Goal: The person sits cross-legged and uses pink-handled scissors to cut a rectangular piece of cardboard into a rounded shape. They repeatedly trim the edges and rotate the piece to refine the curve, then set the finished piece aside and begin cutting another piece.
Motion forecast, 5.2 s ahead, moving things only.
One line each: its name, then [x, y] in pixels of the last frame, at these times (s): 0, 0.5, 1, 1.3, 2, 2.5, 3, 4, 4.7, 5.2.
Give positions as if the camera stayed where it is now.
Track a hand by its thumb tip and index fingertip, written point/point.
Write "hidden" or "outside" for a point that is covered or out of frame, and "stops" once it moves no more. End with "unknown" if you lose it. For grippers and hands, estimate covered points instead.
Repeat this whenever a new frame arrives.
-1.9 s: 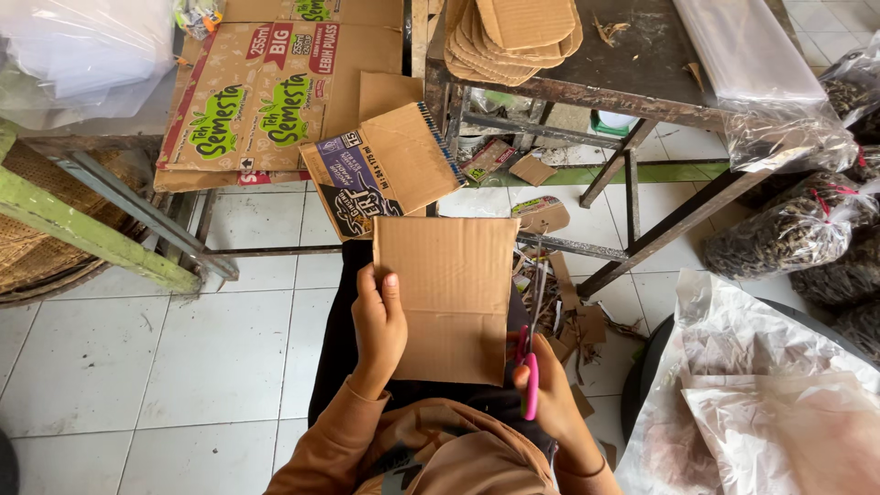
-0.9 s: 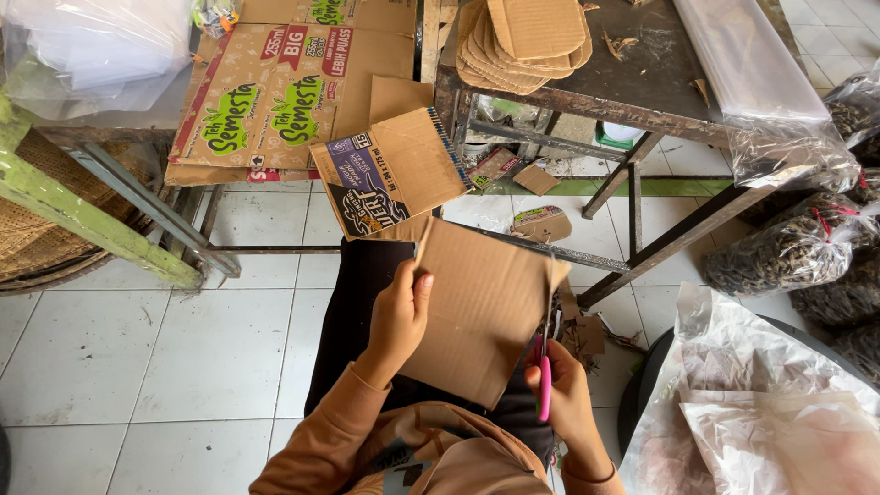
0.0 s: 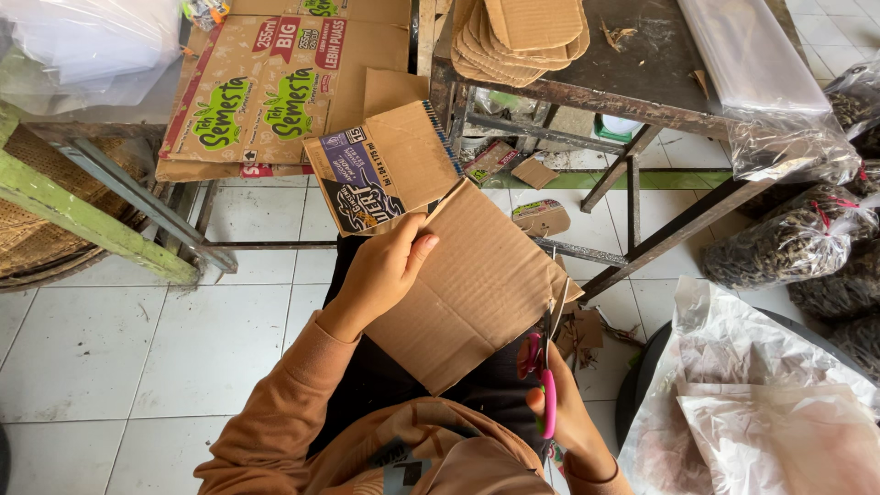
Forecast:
plain brown cardboard piece: [457, 286] [449, 287] [409, 282] [432, 240] [404, 264] [403, 273] [417, 282] [432, 290] [428, 279] [490, 231]
pink-handled scissors: [546, 355] [545, 348] [523, 360] [517, 343] [492, 353] [494, 352] [504, 350] [527, 337] [533, 336] [568, 338]
left hand: [435, 239]/[428, 231] [432, 245]/[424, 227] [420, 217]/[420, 185] [467, 363]/[458, 364] [457, 319]/[461, 315] [459, 329]/[466, 324] [466, 339]/[474, 338] [469, 357]/[472, 354] [446, 361]/[443, 321] [446, 282]/[445, 271]
right hand: [537, 400]/[519, 359] [528, 377]/[531, 375] [514, 389]/[519, 389] [507, 370]/[499, 361] [489, 386]/[477, 372] [487, 380]/[476, 373] [491, 368]/[481, 371] [517, 360]/[509, 354] [523, 369]/[511, 350] [543, 355]/[554, 348]

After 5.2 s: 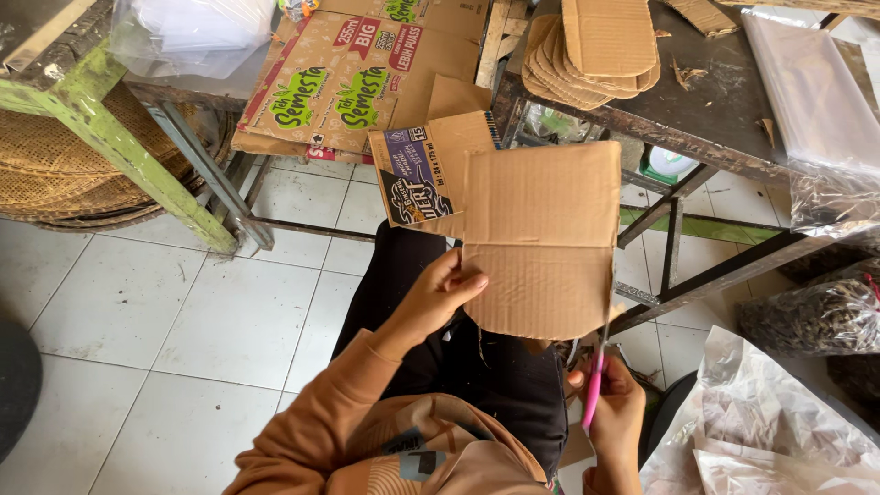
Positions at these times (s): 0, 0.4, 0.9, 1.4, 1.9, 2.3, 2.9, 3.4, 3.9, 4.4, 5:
plain brown cardboard piece: [539, 241] [509, 224] [469, 223] [465, 242] [477, 233] [475, 230] [490, 234] [498, 245] [493, 253] [462, 276] [393, 244]
pink-handled scissors: [598, 360] [594, 365] [524, 370] [528, 348] [548, 350] [548, 351] [540, 352] [542, 344] [545, 346] [541, 339] [499, 392]
left hand: [488, 283]/[487, 273] [467, 263]/[467, 250] [434, 271]/[435, 264] [475, 308]/[442, 282] [477, 310]/[448, 283] [472, 308]/[443, 274] [459, 300]/[432, 248] [456, 307]/[431, 254] [453, 317]/[428, 259] [408, 249]/[427, 258] [334, 248]/[343, 252]
right hand: [570, 372]/[581, 368] [576, 390]/[567, 358] [514, 400]/[499, 356] [518, 372]/[502, 359] [543, 383]/[519, 358] [538, 379]/[523, 362] [532, 383]/[513, 363] [523, 370]/[513, 360] [525, 363]/[518, 347] [510, 355]/[551, 342] [518, 422]/[480, 424]

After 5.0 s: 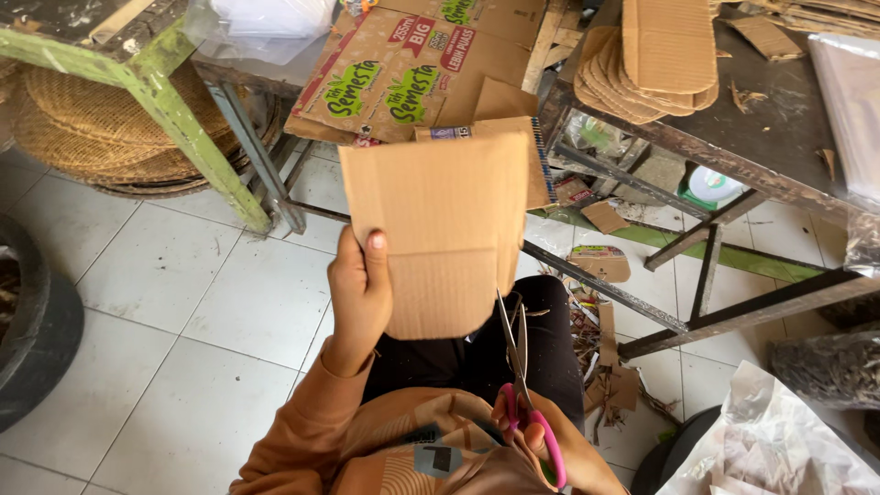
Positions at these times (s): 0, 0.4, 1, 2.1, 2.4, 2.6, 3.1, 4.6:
plain brown cardboard piece: [435, 237] [480, 298] [496, 305] [489, 307] [480, 300] [471, 308] [430, 295] [477, 276]
pink-handled scissors: [523, 395] [538, 364] [543, 355] [552, 339] [554, 335] [558, 344] [554, 355] [564, 348]
left hand: [379, 235]/[385, 240] [435, 284]/[432, 291] [451, 292]/[435, 299] [455, 296]/[439, 292] [454, 289]/[433, 286] [447, 286]/[421, 283] [428, 260]/[410, 255] [476, 327]/[478, 318]
right hand: [542, 425]/[499, 424] [530, 384]/[513, 332] [535, 363]/[526, 372] [555, 362]/[533, 356] [540, 355]/[527, 360] [556, 376]/[536, 357] [540, 374]/[538, 388] [557, 380]/[539, 364]

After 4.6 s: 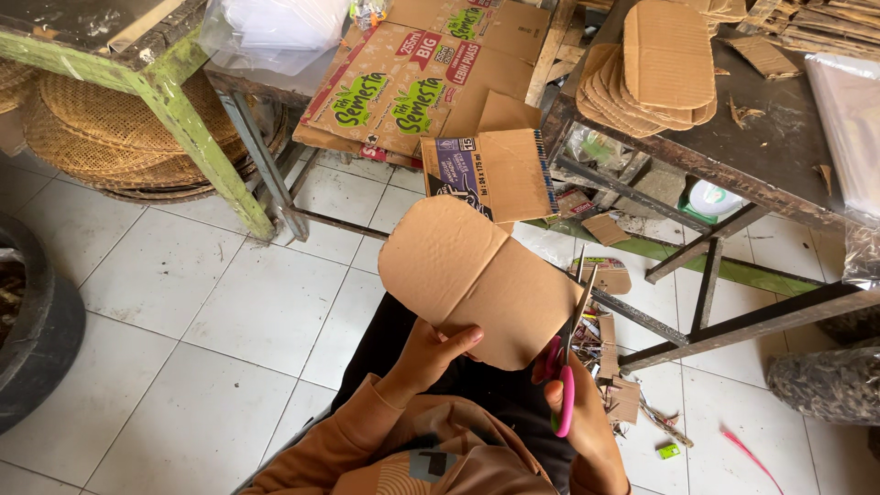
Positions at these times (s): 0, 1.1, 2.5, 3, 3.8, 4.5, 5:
plain brown cardboard piece: [478, 283] [458, 247] [440, 256] [434, 261] [462, 277] [473, 287] [484, 285]
pink-handled scissors: [564, 356] [533, 362] [496, 367] [500, 366] [522, 367] [536, 364] [554, 359]
left hand: [477, 334]/[479, 325] [425, 265]/[417, 250] [469, 308]/[424, 282] [469, 312]/[425, 288] [487, 335]/[449, 305] [498, 346]/[492, 336] [499, 345]/[471, 307]
right hand: [557, 388]/[539, 372] [518, 383]/[514, 381] [475, 398]/[472, 358] [487, 388]/[474, 383] [510, 387]/[495, 360] [520, 375]/[506, 372] [541, 372]/[524, 372]

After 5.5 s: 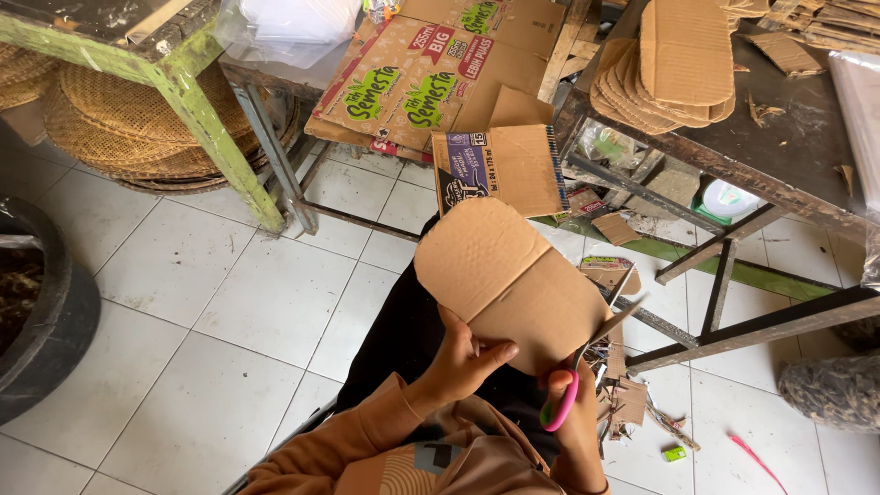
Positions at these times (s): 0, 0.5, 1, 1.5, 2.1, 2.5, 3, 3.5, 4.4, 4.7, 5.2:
plain brown cardboard piece: [510, 286] [498, 264] [464, 255] [475, 267] [474, 270] [477, 281] [474, 282] [484, 295] [499, 317] [505, 323] [503, 327]
pink-handled scissors: [573, 363] [567, 371] [538, 367] [538, 370] [536, 371] [531, 387] [533, 379] [537, 384] [549, 384] [555, 381] [558, 379]
left hand: [512, 345]/[475, 285] [480, 327]/[445, 243] [426, 256]/[435, 260] [436, 264]/[438, 261] [436, 264]/[435, 267] [440, 267]/[437, 274] [438, 271]/[437, 277] [450, 282]/[445, 284] [469, 303]/[452, 302] stops
right hand: [563, 377]/[548, 369] [556, 400]/[538, 368] [509, 383]/[534, 378] [505, 381]/[527, 371] [507, 382]/[532, 389] [499, 411]/[521, 358] [506, 391]/[525, 393] [512, 393]/[522, 396] [532, 388]/[518, 379] [542, 392]/[545, 365] [529, 394]/[544, 376]

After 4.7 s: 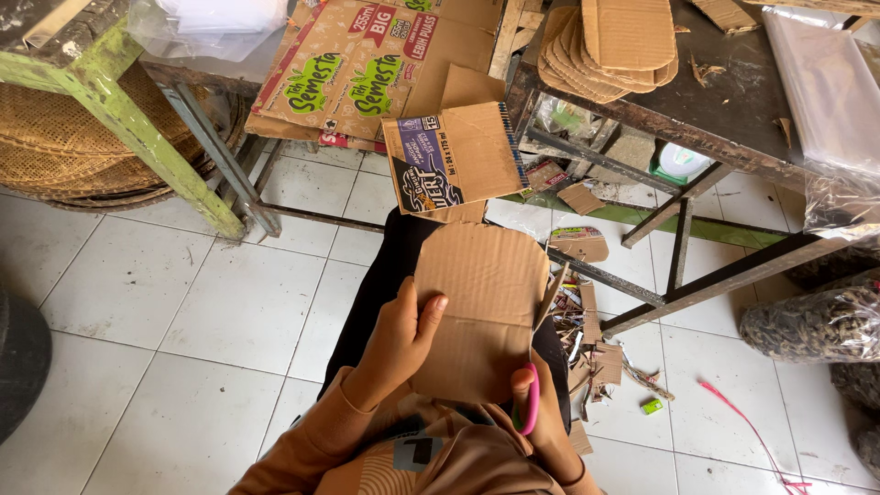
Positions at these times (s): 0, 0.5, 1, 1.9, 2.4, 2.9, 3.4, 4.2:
plain brown cardboard piece: [476, 312] [473, 316] [482, 321] [485, 322] [468, 322] [451, 319] [444, 292] [415, 291]
pink-handled scissors: [532, 362] [533, 361] [536, 367] [542, 353] [541, 345] [542, 348] [527, 342] [516, 349]
left hand: [441, 299]/[425, 290] [436, 296]/[424, 297] [446, 304]/[431, 304] [451, 308]/[430, 312] [441, 306]/[416, 308] [425, 295]/[409, 291] [503, 400]/[507, 367] [480, 324]/[487, 345]
right hand: [519, 375]/[522, 347] [504, 381]/[520, 359] [528, 391]/[509, 335] [529, 369]/[527, 374] [524, 367]/[527, 369] [515, 371]/[530, 360] [505, 363]/[510, 349] [499, 369]/[496, 363]

